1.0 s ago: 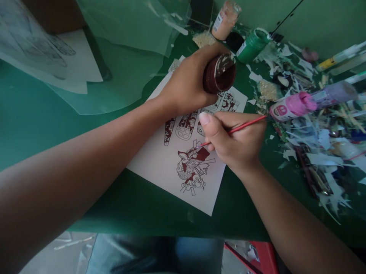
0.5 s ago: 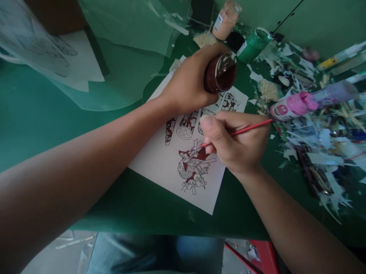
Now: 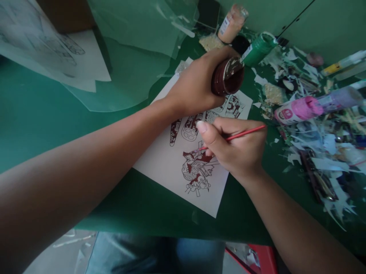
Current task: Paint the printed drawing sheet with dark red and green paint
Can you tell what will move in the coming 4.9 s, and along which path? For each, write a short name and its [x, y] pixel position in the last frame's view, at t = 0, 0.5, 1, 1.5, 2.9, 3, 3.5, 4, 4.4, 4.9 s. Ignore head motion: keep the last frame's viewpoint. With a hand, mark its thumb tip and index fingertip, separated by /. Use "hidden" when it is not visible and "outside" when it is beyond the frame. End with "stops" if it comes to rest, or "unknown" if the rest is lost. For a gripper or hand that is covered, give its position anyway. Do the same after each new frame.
thin red paintbrush: [232, 138] [234, 138] [234, 138] [236, 140] [233, 141] [243, 139] [344, 113] [247, 148] [235, 145] [236, 144]
left hand: [217, 95]/[239, 66] [217, 94]/[237, 66] [218, 94]/[239, 67] [218, 95]/[239, 68] [217, 95]/[239, 68] [217, 96]/[239, 67] [214, 96]/[233, 60] [213, 97]/[233, 62] stops
right hand: [197, 123]/[211, 153] [199, 122]/[211, 153] [198, 123]/[209, 153] [200, 124]/[213, 154] [198, 127]/[215, 156] [210, 123]/[219, 153] outside/[305, 114] [216, 126]/[222, 160] [203, 125]/[217, 157] [204, 126]/[217, 157]

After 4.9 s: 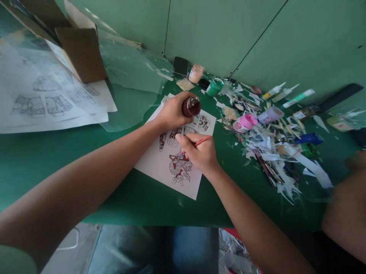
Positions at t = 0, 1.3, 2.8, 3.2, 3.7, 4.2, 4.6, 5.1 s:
dark red paint jar: [192, 107] [192, 110] [195, 114] stops
thin red paintbrush: [197, 144] [230, 134] [234, 129] [219, 158] [212, 161] [213, 161] stops
left hand: [188, 119]/[196, 100] [187, 121]/[197, 103] [191, 124]/[203, 107] [190, 124]/[202, 105] [190, 123]/[201, 105] [191, 124]/[203, 106] stops
right hand: [177, 135]/[190, 154] [222, 117]/[212, 136] [230, 112]/[223, 126] [218, 139]/[210, 157] [201, 148]/[202, 166] stops

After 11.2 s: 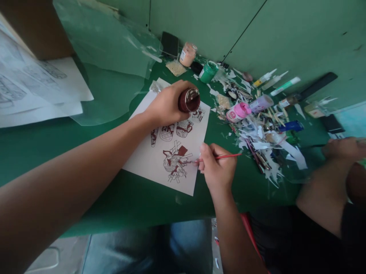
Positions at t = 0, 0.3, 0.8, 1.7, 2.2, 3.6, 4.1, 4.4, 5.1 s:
dark red paint jar: [189, 100] [190, 100] [189, 100] [190, 102] [189, 94] [196, 114] [194, 109] [192, 104] [191, 101]
thin red paintbrush: [213, 158] [216, 159] [214, 159] [215, 159] [214, 158] [239, 133] [219, 158] [214, 158] [215, 158]
left hand: [184, 114]/[195, 92] [185, 113]/[195, 92] [186, 114]/[197, 91] [186, 115]/[197, 94] [188, 110]/[197, 80] [191, 124]/[204, 108] [190, 121]/[201, 101] [192, 118]/[200, 97] [195, 117]/[200, 94]
right hand: [200, 144]/[203, 163] [204, 144]/[201, 163] [200, 143]/[199, 162] [201, 143]/[200, 162] [201, 143]/[199, 162] [240, 113]/[222, 128] [208, 140]/[203, 161] [200, 142]/[201, 162] [200, 142]/[202, 163]

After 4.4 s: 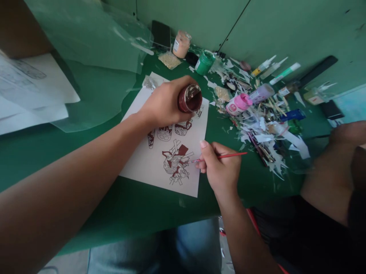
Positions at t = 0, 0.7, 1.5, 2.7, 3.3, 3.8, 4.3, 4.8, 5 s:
thin red paintbrush: [217, 157] [219, 157] [218, 156] [258, 131] [245, 124] [222, 154] [220, 155] stops
right hand: [201, 141]/[204, 162] [202, 140]/[204, 162] [202, 140]/[204, 161] [255, 106]/[236, 130] [248, 102]/[226, 122] [204, 136]/[203, 160] [202, 139]/[202, 161] stops

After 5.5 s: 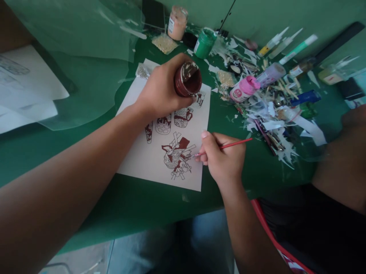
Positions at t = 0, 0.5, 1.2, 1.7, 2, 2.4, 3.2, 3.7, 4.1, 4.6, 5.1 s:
dark red paint jar: [188, 80] [187, 81] [187, 81] [187, 79] [186, 80] [186, 80] [186, 81] [189, 95] [189, 91] [182, 81] [180, 73]
thin red paintbrush: [221, 147] [222, 149] [221, 150] [221, 149] [222, 149] [222, 149] [228, 148] [231, 86] [245, 94] [214, 120] [204, 130]
left hand: [194, 100]/[198, 75] [193, 100]/[195, 74] [191, 101]/[193, 76] [190, 101]/[193, 76] [191, 101]/[192, 77] [189, 101]/[193, 76] [189, 101]/[194, 74] [184, 107]/[197, 85] [185, 106]/[196, 82] [185, 97]/[188, 71] [186, 91]/[183, 65]
right hand: [202, 133]/[202, 156] [202, 133]/[202, 157] [203, 134]/[204, 158] [203, 135]/[205, 158] [205, 135]/[205, 158] [204, 135]/[203, 159] [212, 131]/[210, 154] [220, 57]/[211, 90] [233, 64]/[221, 97] [192, 102]/[194, 134] [181, 114]/[186, 145]

